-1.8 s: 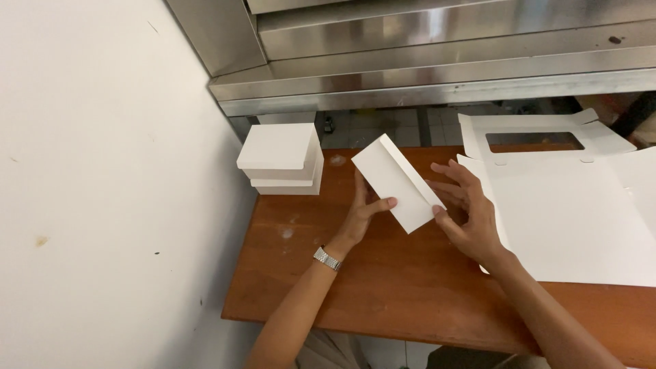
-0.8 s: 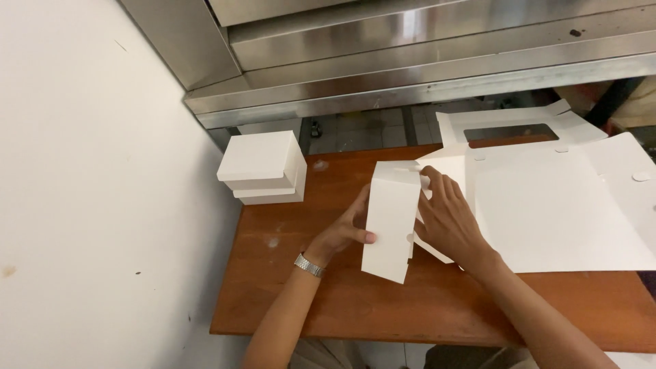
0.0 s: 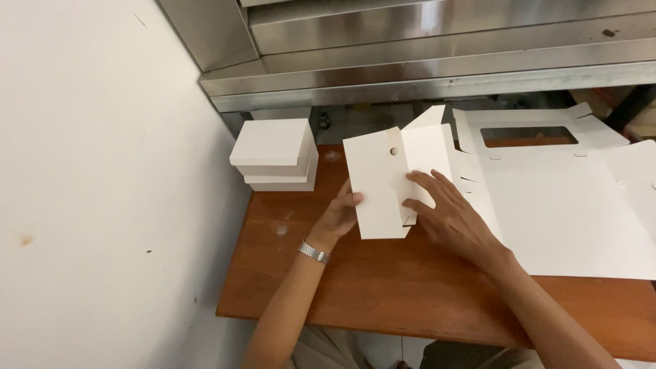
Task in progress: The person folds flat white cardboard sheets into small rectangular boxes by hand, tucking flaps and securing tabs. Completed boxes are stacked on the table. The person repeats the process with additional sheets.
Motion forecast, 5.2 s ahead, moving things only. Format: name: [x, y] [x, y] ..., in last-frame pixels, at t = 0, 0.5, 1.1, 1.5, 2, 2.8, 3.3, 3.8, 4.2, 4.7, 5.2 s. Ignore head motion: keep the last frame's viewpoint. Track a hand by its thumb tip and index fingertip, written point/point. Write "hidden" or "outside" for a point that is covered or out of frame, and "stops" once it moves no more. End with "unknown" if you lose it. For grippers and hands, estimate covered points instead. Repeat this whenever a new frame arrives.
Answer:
white cardboard box: [392, 182] [391, 184] [397, 175] [397, 155] [408, 188] [407, 197] [405, 192] [407, 186] [401, 181] [393, 182] [394, 183]
left hand: [364, 195]/[380, 163] [367, 206]/[381, 168] [370, 205]/[379, 166] [375, 207]/[370, 163] [371, 176]/[361, 150] [368, 185]/[368, 164] [370, 192]/[368, 165] [373, 187]/[367, 162] [361, 182]/[361, 155] [355, 182]/[363, 156] [349, 211]/[360, 168]
right hand: [419, 210]/[405, 205] [417, 209]/[408, 202] [438, 199]/[425, 202] [458, 169]/[493, 152] [440, 180]/[444, 157] [451, 190]/[441, 169] [451, 195]/[441, 169] [454, 191]/[446, 167] [448, 188]/[442, 160] [437, 199]/[431, 177] [437, 211]/[428, 177]

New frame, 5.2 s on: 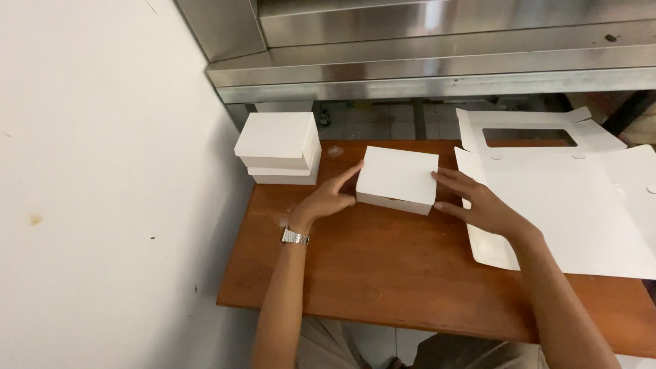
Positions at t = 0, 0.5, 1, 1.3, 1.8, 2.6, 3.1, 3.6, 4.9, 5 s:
white cardboard box: [398, 179] [417, 180] [406, 181] [411, 182] [407, 202] [414, 219] [411, 188] [405, 166] [446, 176] [450, 163]
left hand: [352, 205]/[364, 163] [387, 188]/[376, 160] [386, 181]/[372, 148] [402, 195]/[384, 158] [394, 185]/[386, 163] [395, 194]/[397, 193] [366, 165]/[378, 156] [374, 172]/[360, 152] [403, 208]/[404, 171] [385, 180]/[389, 170]
right hand: [439, 208]/[431, 174] [441, 181]/[447, 159] [447, 179]/[445, 155] [457, 170]/[445, 166] [421, 209]/[441, 169] [430, 209]/[429, 163] [433, 210]/[436, 170] [433, 194]/[450, 180] [470, 168]/[468, 159] [472, 172]/[483, 150]

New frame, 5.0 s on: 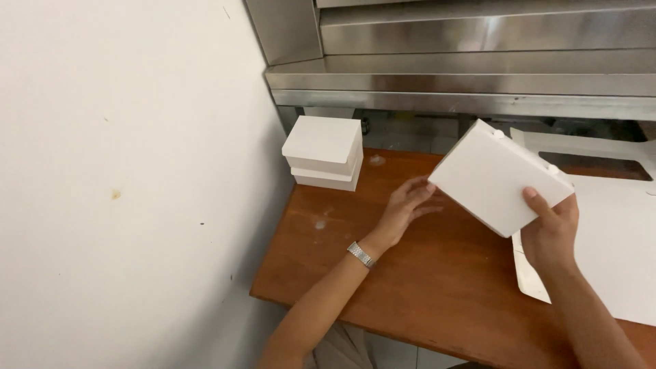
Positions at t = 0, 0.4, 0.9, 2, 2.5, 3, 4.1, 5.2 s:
white cardboard box: [500, 178] [442, 185] [360, 131] [317, 120] [312, 120] stops
left hand: [432, 188]/[435, 179] [427, 206]/[434, 183] [341, 151]/[337, 132] [310, 121]/[296, 125] [334, 140]/[303, 126] [443, 202]/[434, 187] [439, 201]/[431, 192] [430, 185]/[434, 186]
right hand: [528, 189]/[542, 167] [464, 244]/[462, 211] [464, 232]/[496, 240] [458, 233]/[462, 233] [491, 204]/[497, 210] [550, 188]/[550, 185] outside outside

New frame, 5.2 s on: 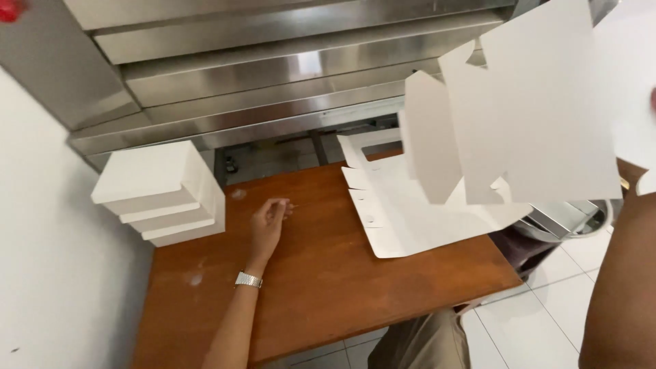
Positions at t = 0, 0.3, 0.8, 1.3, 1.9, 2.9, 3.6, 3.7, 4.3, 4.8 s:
white die-cut cardboard sheet: [518, 118] [376, 191] [337, 212] [347, 210] [373, 184] [363, 193] [422, 118] [432, 111] [437, 115] [375, 154]
white die-cut cardboard sheet: hidden hidden hidden [341, 226] [353, 199] [346, 217] [323, 200] [319, 195] [398, 215] [428, 227]
left hand: [284, 202]/[289, 201] [252, 197]/[290, 201] [260, 207]/[263, 206] [279, 225]/[262, 232] [269, 208]/[276, 208] [272, 215]/[276, 208] [261, 205]/[257, 198] [256, 198]/[254, 195] [329, 179]/[324, 172] [315, 168]/[329, 183]
right hand: [635, 91]/[629, 71] [428, 136]/[430, 131] [384, 180]/[393, 176] [386, 166]/[385, 165] [428, 146]/[431, 148] [424, 152]/[424, 153] [487, 134]/[471, 121] [491, 135]/[476, 120] [495, 137]/[479, 129] [441, 144]/[431, 141]

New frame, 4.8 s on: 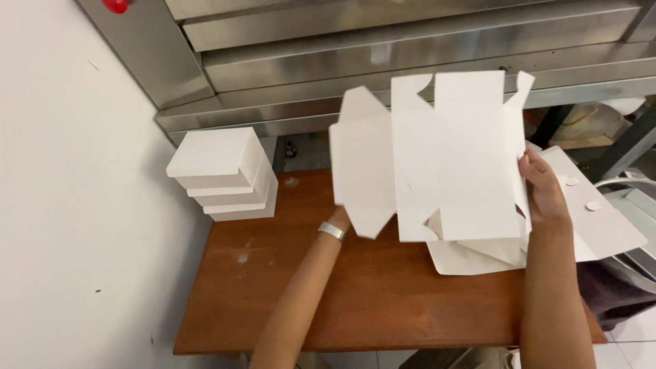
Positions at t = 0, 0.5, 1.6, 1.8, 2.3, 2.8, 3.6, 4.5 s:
white die-cut cardboard sheet: [436, 159] [366, 249] [345, 241] [347, 248] [355, 258] [357, 257] [353, 279] [337, 288]
white die-cut cardboard sheet: [487, 249] [485, 203] stops
left hand: [367, 167]/[380, 184] [331, 226]/[334, 214] [314, 200]/[314, 197] [317, 201]/[318, 197] [328, 215]/[316, 197] [313, 202]/[284, 180] [311, 211]/[313, 207] [372, 240]/[368, 241]
right hand: [519, 156]/[506, 151] [429, 189]/[418, 184] [409, 180]/[368, 195] [381, 204]/[369, 199] [362, 221]/[364, 204] [373, 209]/[407, 172] [380, 209]/[375, 199] [374, 217]/[374, 215]

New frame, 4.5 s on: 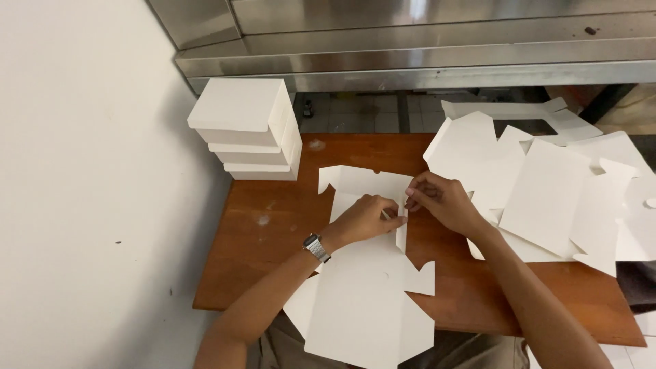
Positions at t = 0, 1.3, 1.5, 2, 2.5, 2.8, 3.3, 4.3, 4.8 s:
white die-cut cardboard sheet: [361, 264] [357, 269] [359, 270] [357, 271] [360, 270] [336, 272] [343, 257] stops
left hand: [405, 220]/[398, 219] [411, 225]/[402, 218] [407, 219]/[404, 214] [404, 220]/[407, 215] [338, 220]/[326, 180] [366, 219]/[380, 200] [383, 217]/[387, 209] [386, 213]/[385, 215] [386, 213]/[387, 212]
right hand: [409, 195]/[409, 192] [411, 200]/[409, 203] [411, 198]/[408, 201] [406, 213]/[404, 209] [412, 206]/[405, 181] [407, 206]/[404, 198] [405, 208]/[407, 208] [407, 205]/[401, 210] [401, 207]/[401, 213]

